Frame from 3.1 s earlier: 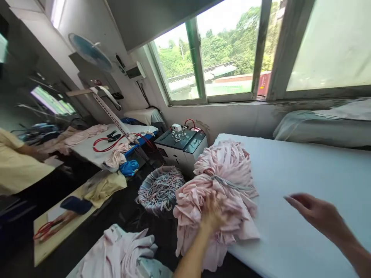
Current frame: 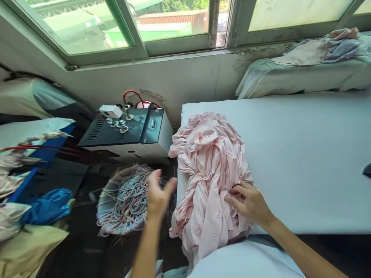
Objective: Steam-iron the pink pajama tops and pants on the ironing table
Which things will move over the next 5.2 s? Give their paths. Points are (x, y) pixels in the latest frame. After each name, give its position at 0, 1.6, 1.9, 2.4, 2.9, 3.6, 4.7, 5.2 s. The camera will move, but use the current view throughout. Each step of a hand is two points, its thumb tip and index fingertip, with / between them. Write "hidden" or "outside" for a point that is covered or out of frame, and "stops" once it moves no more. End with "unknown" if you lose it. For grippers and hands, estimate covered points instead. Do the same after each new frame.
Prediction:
pink pajama top with heart patch: hidden hidden (165, 225) (201, 222) outside outside hidden outside
bundle of pink pajamas: (210, 181) (220, 169) (219, 177) (210, 174) (230, 163) stops
right hand: (227, 197)/(230, 196) (212, 199)/(208, 184) (255, 210)/(260, 214) (224, 201)/(223, 191) (271, 225)/(261, 212) outside outside (357, 243)/(356, 247)

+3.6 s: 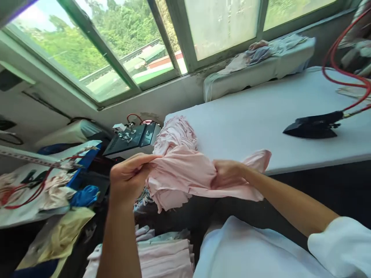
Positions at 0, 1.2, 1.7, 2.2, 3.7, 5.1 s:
pink pajama top with heart patch: (188, 171) (196, 146) (186, 141) (211, 178) (225, 140) (228, 133)
left hand: (154, 166)/(154, 161) (163, 92)/(154, 82) (147, 99)/(135, 89) (160, 139)/(152, 141) (242, 140)/(241, 142) (267, 122)/(268, 123)
right hand: (213, 184)/(207, 173) (225, 184)/(208, 165) (219, 163)/(223, 167) (284, 161)/(288, 161) (256, 123)/(260, 127) (280, 112)/(284, 115)

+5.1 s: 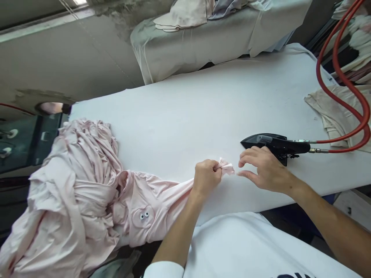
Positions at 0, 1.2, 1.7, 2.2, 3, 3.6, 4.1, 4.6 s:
pink pajama top with heart patch: (154, 205) (159, 216) (125, 233) (159, 193) (155, 198) (143, 210) (251, 193) (173, 133)
black steam iron: (271, 147) (271, 147) (271, 147) (271, 147) (252, 148) (244, 155) (294, 136) (294, 136)
left hand: (217, 170)/(218, 175) (143, 238)/(150, 224) unknown
right hand: (234, 170)/(239, 171) (249, 171)/(252, 180) (215, 175)/(215, 179) (258, 155)/(253, 151) (235, 143)/(249, 148) (230, 149)/(241, 151) unknown

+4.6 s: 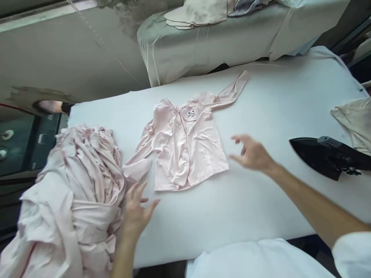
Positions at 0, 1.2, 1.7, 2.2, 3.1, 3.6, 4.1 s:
pink pajama top with heart patch: (187, 147) (205, 205) (206, 191) (208, 181) (208, 177) (204, 172) (204, 167)
left hand: (162, 191)/(151, 180) outside unknown
right hand: (229, 152)/(229, 137) outside/(368, 203) unknown

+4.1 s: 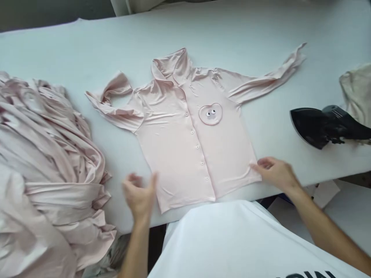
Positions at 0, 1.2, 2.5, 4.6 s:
pink pajama top with heart patch: (196, 139) (199, 139) hidden (214, 195)
black steam iron: (320, 126) hidden (226, 122) (314, 120)
left hand: (151, 170)/(131, 169) (162, 211)/(164, 219) unknown

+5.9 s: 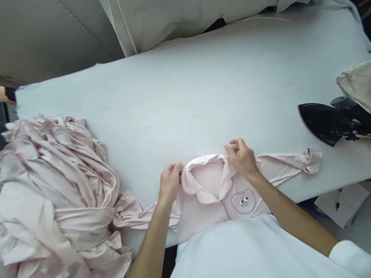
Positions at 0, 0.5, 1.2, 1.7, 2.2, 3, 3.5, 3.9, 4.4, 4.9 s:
pink pajama top with heart patch: (217, 202) (219, 203) (219, 210) (212, 220) (218, 209) (231, 195) (230, 209) (230, 203) (231, 195) (227, 208)
left hand: (183, 166)/(181, 168) (183, 173)/(193, 172) (179, 181)/(176, 176) (177, 190)/(175, 195) (189, 179)/(181, 177) (225, 149)/(224, 154) (224, 158)/(230, 166) (219, 144)/(229, 153) (210, 141)/(234, 153) (212, 146)/(222, 153)
right hand: (227, 150)/(230, 151) (227, 159)/(221, 161) (218, 159)/(217, 150) (186, 175)/(193, 158) (258, 157)/(262, 157) (237, 151)/(245, 157) (267, 173)/(263, 171) (231, 153)/(245, 157) (239, 153)/(243, 157) (236, 184)/(239, 181)

